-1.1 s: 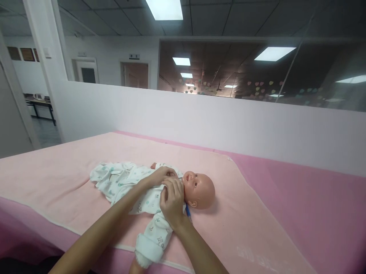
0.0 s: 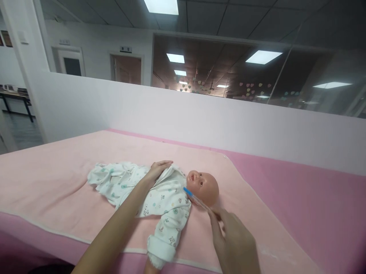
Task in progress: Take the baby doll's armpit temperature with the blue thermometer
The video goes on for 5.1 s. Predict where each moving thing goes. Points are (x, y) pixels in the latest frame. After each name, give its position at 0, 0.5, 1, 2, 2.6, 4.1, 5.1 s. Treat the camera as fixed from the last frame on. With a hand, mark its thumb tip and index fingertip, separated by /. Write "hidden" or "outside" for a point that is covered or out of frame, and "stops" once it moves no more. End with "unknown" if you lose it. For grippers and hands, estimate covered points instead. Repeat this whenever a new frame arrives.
left hand: (172, 164)/(173, 162) (171, 163)/(171, 161) (170, 163)/(167, 167) (169, 167)/(162, 174) stops
right hand: (212, 212)/(209, 214) (176, 169)/(174, 168) (184, 185)/(182, 187) (217, 172)/(213, 170) (212, 173)/(206, 173) (213, 173)/(207, 173) (213, 173)/(204, 178)

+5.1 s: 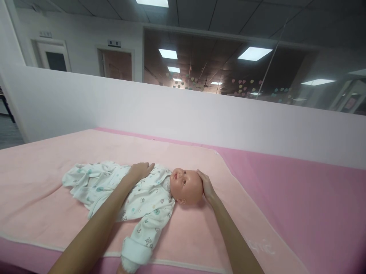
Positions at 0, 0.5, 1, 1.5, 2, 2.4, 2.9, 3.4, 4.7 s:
left hand: (154, 165)/(150, 171) (154, 165)/(150, 170) (154, 166)/(150, 170) (154, 165)/(150, 171) (154, 165)/(150, 171) (154, 165)/(150, 170) (154, 166)/(150, 171) (150, 153)/(156, 151) (164, 172)/(167, 172)
right hand: (197, 169)/(189, 173) (200, 168)/(194, 167) (199, 168)/(190, 172) (196, 169)/(189, 174) (204, 169)/(201, 166) (204, 168)/(199, 167) (200, 168)/(196, 168) (196, 168)/(191, 173) (181, 160)/(180, 163)

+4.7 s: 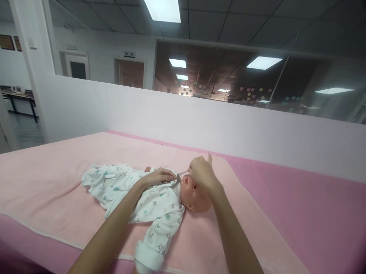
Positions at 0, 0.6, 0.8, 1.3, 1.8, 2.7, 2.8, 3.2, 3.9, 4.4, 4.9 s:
clear thermometer with blue tip: (183, 173) (179, 168) (179, 170) (180, 168) (208, 246) (190, 223) stops
left hand: (174, 178)/(177, 179) (163, 166)/(167, 165) (164, 165)/(167, 162) (164, 167)/(168, 163) (176, 182)/(180, 179) (172, 182)/(171, 185) (171, 178)/(169, 182) (170, 174)/(170, 177) (171, 182)/(172, 185) (168, 187)/(173, 184) (168, 186)/(173, 186)
right hand: (192, 168)/(190, 171) (196, 170)/(193, 172) (195, 174)/(192, 173) (197, 174)/(195, 171) (221, 259)/(218, 250) (176, 205)/(175, 216) (169, 190)/(168, 196) (169, 190)/(165, 186) (171, 187)/(169, 185) (171, 187)/(170, 183) (172, 187)/(172, 182)

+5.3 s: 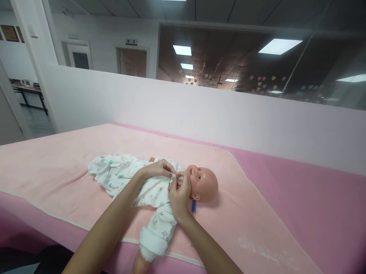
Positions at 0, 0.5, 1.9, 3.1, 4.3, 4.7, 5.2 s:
left hand: (172, 177)/(177, 177) (170, 175)/(177, 172) (173, 162)/(172, 165) (158, 181)/(162, 174) stops

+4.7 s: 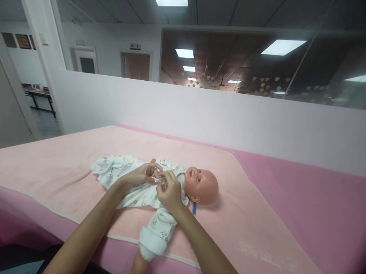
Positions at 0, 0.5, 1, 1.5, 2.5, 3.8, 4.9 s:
left hand: (157, 183)/(162, 173) (158, 183)/(163, 174) (157, 181)/(163, 174) (156, 179)/(161, 174) (157, 176)/(160, 175) (159, 174)/(161, 170) (158, 166)/(160, 164)
right hand: (162, 183)/(157, 176) (162, 179)/(158, 177) (164, 178)/(159, 176) (163, 177)/(160, 177) (160, 180)/(157, 174) (159, 177)/(158, 175) (155, 185)/(147, 180)

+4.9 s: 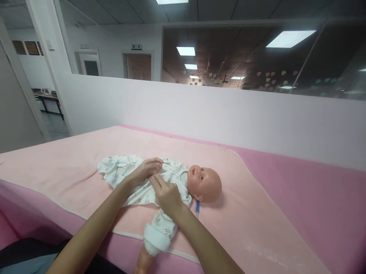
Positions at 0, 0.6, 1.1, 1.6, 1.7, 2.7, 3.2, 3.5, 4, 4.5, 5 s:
clear thermometer with blue tip: (197, 217) (197, 217) (197, 217) (197, 217) (197, 217) (197, 217) (197, 217) (197, 217) (197, 217) (214, 222) (199, 153)
left hand: (161, 165)/(163, 163) (147, 154)/(147, 152) (146, 180)/(149, 176) (145, 181)/(148, 177) (145, 180)/(149, 177) (145, 178)/(146, 178) (146, 180)/(145, 178) (147, 180)/(147, 177) (149, 170)/(150, 172) (180, 164)/(180, 167) (179, 164)/(180, 166)
right hand: (158, 184)/(151, 179) (151, 182)/(149, 179) (150, 179)/(149, 177) (150, 178)/(149, 178) (151, 178)/(149, 177) (152, 178)/(150, 177) (153, 178)/(150, 176) (153, 178)/(151, 177) (180, 212)/(177, 204) (225, 229)/(219, 237) (210, 143)/(223, 151)

